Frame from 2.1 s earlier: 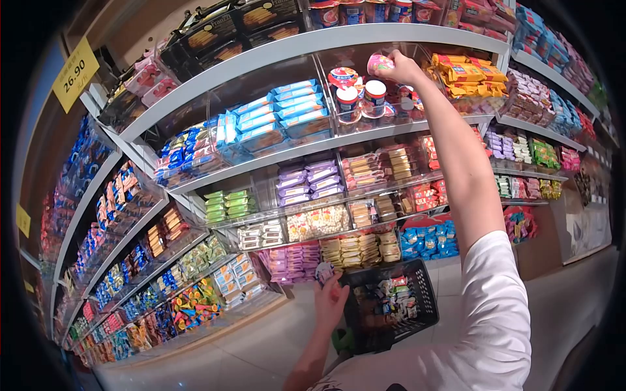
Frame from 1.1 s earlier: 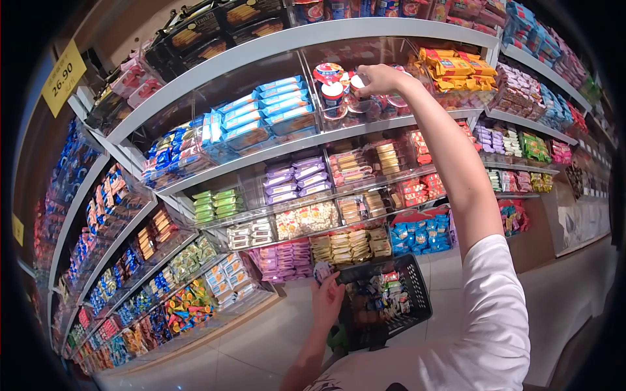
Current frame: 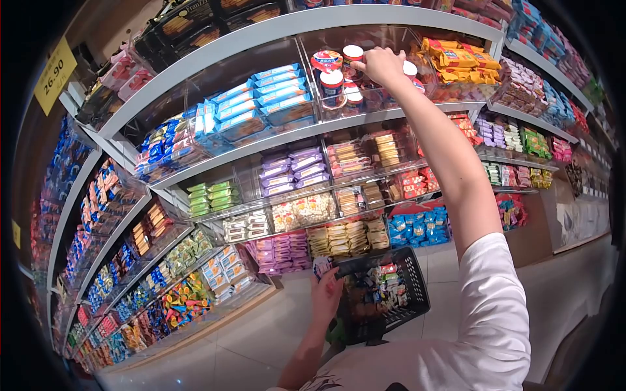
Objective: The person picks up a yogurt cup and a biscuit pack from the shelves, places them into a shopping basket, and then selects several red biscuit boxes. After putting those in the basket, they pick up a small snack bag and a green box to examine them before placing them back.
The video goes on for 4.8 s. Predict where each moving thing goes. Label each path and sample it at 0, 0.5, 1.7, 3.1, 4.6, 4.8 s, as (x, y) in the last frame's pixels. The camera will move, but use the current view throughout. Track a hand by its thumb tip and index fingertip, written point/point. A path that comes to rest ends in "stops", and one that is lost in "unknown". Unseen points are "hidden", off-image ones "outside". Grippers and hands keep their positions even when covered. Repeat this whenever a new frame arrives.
pink snack cup: hidden hidden (359, 83) (361, 84) (371, 51) (365, 50)
red and blue snack cup with white base: (352, 58) (352, 58) (352, 58) (343, 52) (363, 79) (363, 79)
red and blue biscuit stick pack: (322, 267) (323, 266) (316, 275) (314, 280) (318, 277) (320, 276)
left hand: (342, 282)/(337, 271) (343, 282)/(338, 272) (335, 291)/(331, 280) (331, 296)/(327, 286) (335, 292)/(332, 284) (334, 291)/(335, 284)
right hand: (352, 69)/(368, 61) (355, 71)/(383, 67) (342, 74)/(354, 70) (346, 65)/(343, 43) (365, 58)/(376, 46) (355, 57)/(368, 46)

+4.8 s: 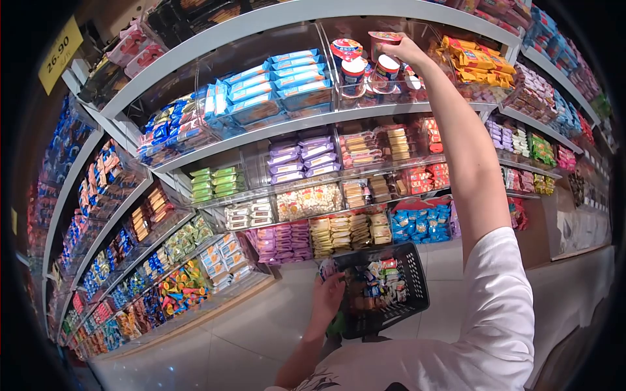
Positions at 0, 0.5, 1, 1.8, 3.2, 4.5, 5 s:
pink snack cup: (385, 42) (375, 50) (371, 50) (412, 65) hidden (415, 56) (399, 58)
red and blue snack cup with white base: (386, 69) (386, 69) (386, 69) (386, 69) (373, 49) hidden hidden
red and blue biscuit stick pack: (328, 268) (329, 267) (335, 267) (328, 271) (328, 240) (369, 45) (370, 47)
left hand: (341, 284)/(342, 277) (344, 283)/(343, 275) (348, 284)/(347, 276) (343, 288)/(342, 280) (334, 233)/(311, 206) (373, 27)/(373, 31) (376, 27)/(374, 31)
right hand: (376, 48)/(388, 38) (370, 64)/(391, 66) (370, 56)/(387, 48) (419, 74)/(422, 58) (371, 56)/(383, 42) (417, 66)/(410, 58) (406, 77)/(396, 55)

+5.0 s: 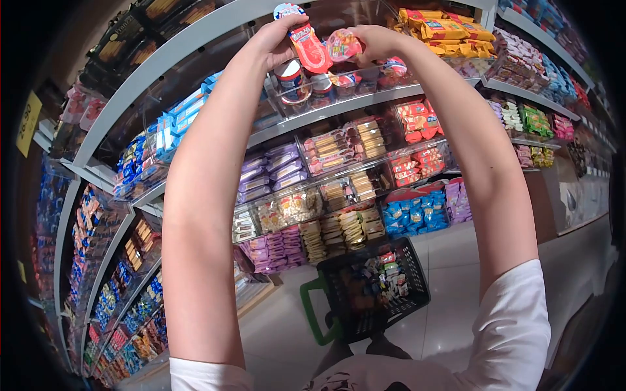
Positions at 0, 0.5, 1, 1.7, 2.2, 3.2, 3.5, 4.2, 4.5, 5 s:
pink snack cup: (343, 45) (327, 63) stops
red and blue biscuit stick pack: (304, 41) (288, 60) (304, 94) (271, 148) (293, 213) (368, 293) (358, 300) (378, 321) (383, 320) (381, 325)
left hand: (305, 17)/(306, 21) (296, 28)/(304, 36) (311, 65)/(316, 62) (260, 117)/(264, 106) (280, 191)/(293, 186) (327, 298)/(351, 289) (362, 311)/(360, 298) (373, 337)/(358, 315) (367, 335)/(370, 327) (360, 338)/(368, 340)
right hand: (358, 65)/(344, 42) (335, 60)/(327, 57) (318, 32)/(312, 33) (309, 33)/(318, 37) (319, 225)/(319, 196) (401, 277)/(386, 282) (376, 311)/(370, 297) (383, 328)/(378, 314) (387, 323)/(386, 318) (407, 309)/(395, 304)

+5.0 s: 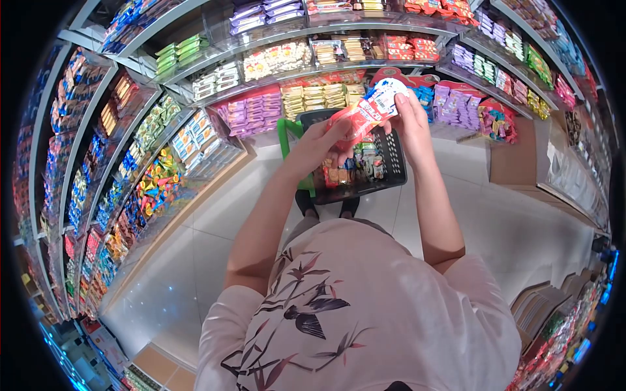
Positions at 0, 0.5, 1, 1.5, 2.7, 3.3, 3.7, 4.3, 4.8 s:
red and blue biscuit stick pack: (370, 111) (363, 104) (352, 89) (354, 91) (334, 85) (334, 94) (338, 95) (377, 13) hidden
left hand: (346, 117)/(353, 138) (321, 97)/(349, 115) (335, 98)/(348, 111) (343, 119)/(353, 134) (327, 110)/(346, 129) (308, 112)/(314, 107) (331, 78)/(333, 80) (337, 102)/(340, 104) (328, 122)/(330, 123)
right hand: (400, 94)/(386, 93) (405, 86)/(381, 86) (337, 96)/(345, 89) (375, 56)/(350, 77) (333, 93)/(333, 78) (333, 98)/(333, 94) (348, 99)/(344, 94) (387, 20)/(390, 18) outside

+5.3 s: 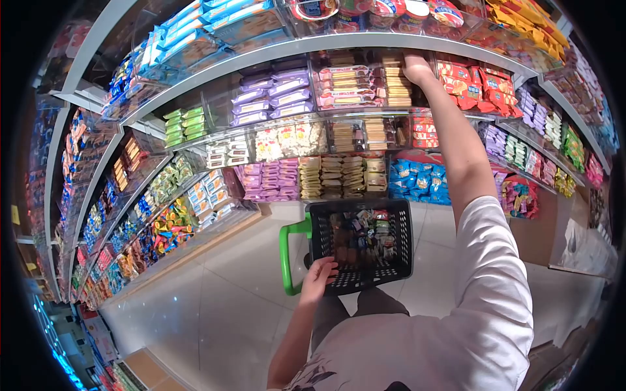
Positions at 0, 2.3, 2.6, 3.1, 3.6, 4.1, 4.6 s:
left hand: (328, 264)/(332, 259) (341, 276)/(349, 272) (359, 277)/(369, 276) (390, 290)/(400, 293) (354, 282)/(361, 283) (372, 245)/(371, 246) (390, 256)/(390, 247)
right hand: (402, 65)/(403, 60) (391, 144)/(395, 130) (358, 301)/(354, 290) (401, 323)/(401, 324) (384, 296)/(383, 294) (372, 304)/(370, 306) (379, 303)/(377, 301)

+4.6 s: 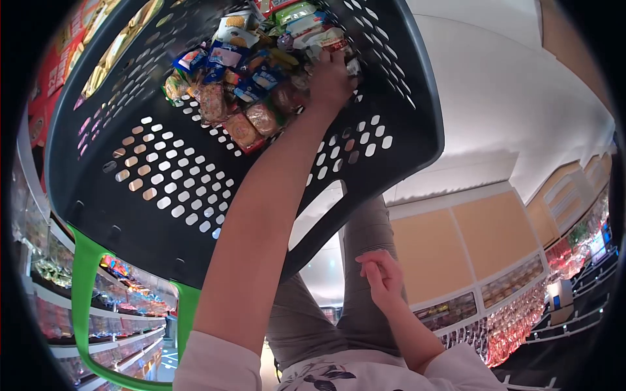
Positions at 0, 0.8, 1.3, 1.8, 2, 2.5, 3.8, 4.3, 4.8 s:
red biscuit packs: (277, 4) (277, 4) (277, 4) (277, 4) outside outside outside (296, 63) (167, 365)
left hand: (354, 79)/(343, 56) (341, 86)/(329, 67) (304, 47)/(290, 22) (295, 2)/outside outside (292, 6)/outside (297, 7)/outside (310, 81)/(279, 58) outside/(168, 370)
right hand: (367, 262)/(360, 259) (355, 260)/(348, 254) (357, 253)/(351, 247) (368, 249)/(362, 242) (370, 245)/(363, 239) (369, 243)/(361, 237) (358, 251)/(354, 242) (367, 329)/(364, 320) (367, 382)/(370, 372)

